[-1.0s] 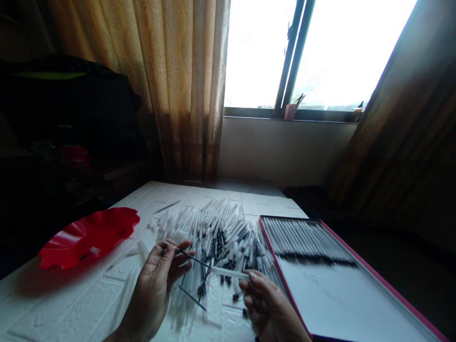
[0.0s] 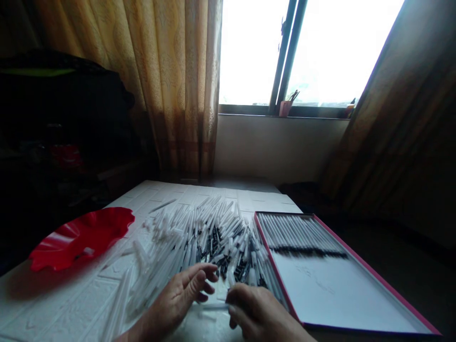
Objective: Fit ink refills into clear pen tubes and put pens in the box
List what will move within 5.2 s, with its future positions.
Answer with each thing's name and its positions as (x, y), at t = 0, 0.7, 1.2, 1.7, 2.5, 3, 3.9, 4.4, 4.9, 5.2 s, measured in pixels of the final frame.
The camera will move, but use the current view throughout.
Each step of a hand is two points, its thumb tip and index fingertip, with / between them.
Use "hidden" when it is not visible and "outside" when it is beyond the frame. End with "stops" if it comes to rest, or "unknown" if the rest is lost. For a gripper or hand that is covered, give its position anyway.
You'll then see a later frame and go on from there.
clear pen tube: (221, 307) (249, 257) (245, 260) (224, 280) (220, 284) (220, 285) (223, 283) stops
small black pen tip: hidden hidden hidden (205, 256) (202, 265) (201, 267) stops
left hand: (203, 269)/(217, 271) (212, 276)/(220, 278) (216, 272)/(222, 279) (197, 257)/(200, 257) (199, 262)/(203, 265) (202, 265)/(203, 268) (202, 272)/(207, 270) (206, 270)/(206, 270) stops
right hand: (231, 312)/(227, 316) (252, 259)/(246, 265) (244, 265)/(241, 269) (234, 299)/(233, 303) (234, 302)/(228, 307) (234, 302)/(229, 307) (233, 293)/(230, 294) (234, 293)/(234, 290) (233, 290)/(228, 283) (234, 288)/(233, 294)

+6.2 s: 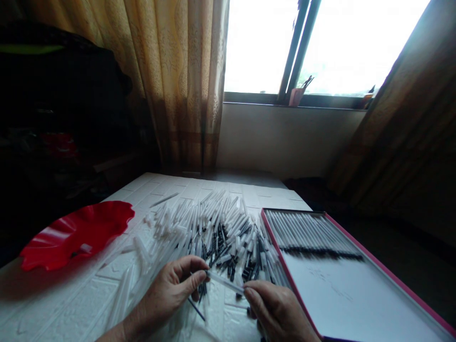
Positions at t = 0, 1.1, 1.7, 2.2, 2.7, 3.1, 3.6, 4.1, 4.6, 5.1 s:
clear pen tube: (229, 284) (229, 277) (228, 275) (227, 283) (207, 270) (208, 263) (200, 263) (197, 261) (192, 256) (190, 254)
left hand: (209, 272)/(207, 272) (206, 268)/(204, 267) (201, 264)/(202, 265) (208, 287)/(220, 271) (201, 276)/(204, 277) (197, 272)/(199, 275) (198, 269)/(200, 264) (195, 267)/(197, 264) (190, 260)/(193, 263) (188, 256)/(192, 259)
right hand: (246, 289)/(239, 301) (250, 284)/(247, 297) (252, 281)/(251, 289) (248, 285)/(247, 298) (260, 266)/(257, 276) (284, 259)/(280, 271) (267, 284)/(256, 262) (259, 305)/(250, 281) (259, 300)/(246, 284) (227, 258)/(227, 264)

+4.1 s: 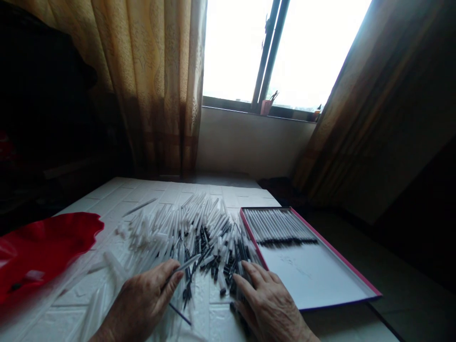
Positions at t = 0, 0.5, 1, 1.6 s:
clear pen tube: (181, 268) (176, 263) (173, 262) (191, 285)
left hand: (179, 274)/(181, 271) (175, 267)/(176, 270) (172, 264)/(175, 266) (190, 292)/(192, 295)
right hand: (241, 299)/(232, 278) (242, 293)/(229, 281) (211, 260)/(210, 265) (230, 275)/(219, 269)

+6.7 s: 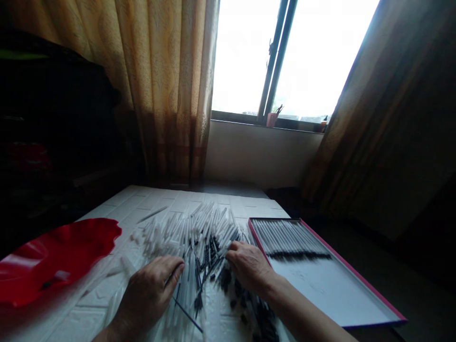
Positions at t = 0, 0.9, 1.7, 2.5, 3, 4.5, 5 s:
clear pen tube: hidden hidden hidden (204, 291) (184, 277) (205, 285) (217, 293)
black ink refill: (187, 314) (187, 314) (187, 314) (187, 314) (187, 314) (247, 273) hidden
left hand: (184, 266)/(184, 266) (178, 263)/(181, 266) (179, 264)/(182, 265) (205, 289)/(206, 288) (187, 259)/(188, 260) (199, 292)/(207, 284) (205, 302)/(215, 294)
right hand: (231, 259)/(231, 266) (227, 252)/(228, 248) (198, 270)/(195, 272) (210, 317)/(208, 330) outside (274, 262)/(262, 264) (235, 291)/(226, 275)

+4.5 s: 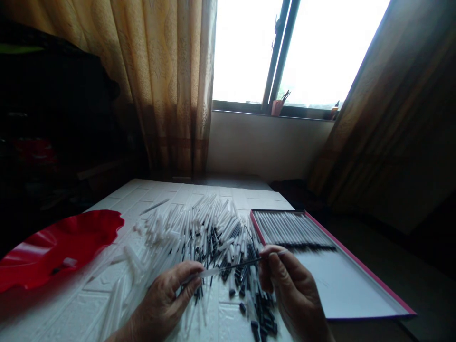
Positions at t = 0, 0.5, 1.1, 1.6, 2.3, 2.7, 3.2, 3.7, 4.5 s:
clear pen tube: (203, 275) (214, 282) (204, 283) (203, 282) (206, 284) stops
small black pen cap: hidden hidden hidden hidden (236, 268) (230, 277) (226, 281) stops
left hand: (197, 281)/(205, 273) (202, 290)/(212, 283) (202, 287)/(211, 282) (200, 287)/(209, 282) (203, 291)/(211, 284) (204, 291)/(214, 286) (203, 293)/(213, 288) (202, 291)/(213, 288) (202, 289)/(212, 289)
right hand: (272, 254)/(260, 255) (232, 282)/(223, 265) (234, 291)/(233, 294) (234, 285)/(229, 287) (240, 268)/(233, 268) (233, 276)/(227, 276) (223, 280)/(220, 279) (227, 281)/(223, 289) (230, 285)/(224, 286)

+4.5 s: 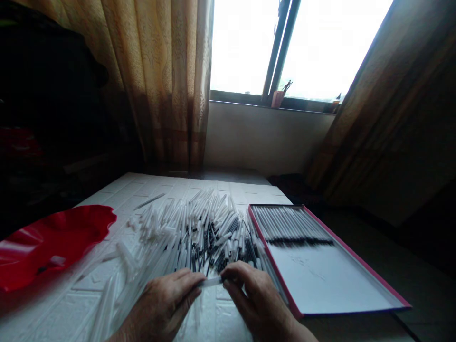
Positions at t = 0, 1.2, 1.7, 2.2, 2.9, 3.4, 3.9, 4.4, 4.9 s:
clear pen tube: (202, 284) (202, 288) (201, 284) (202, 288) (202, 288) (203, 287) (194, 272) hidden hidden
left hand: (197, 288)/(208, 287) (199, 293)/(210, 292) (196, 288)/(206, 287) (198, 293)/(208, 292) (198, 292)/(209, 292) (195, 287)/(206, 279) (188, 258)/(196, 260) (189, 260)/(193, 270) (193, 266)/(198, 275)
right hand: (227, 283)/(221, 284) (225, 280)/(226, 297) (229, 282)/(221, 280) (225, 280)/(228, 302) (226, 284)/(226, 293) (225, 288)/(225, 296) (210, 305)/(211, 310) (230, 281)/(230, 290) (231, 281)/(233, 281)

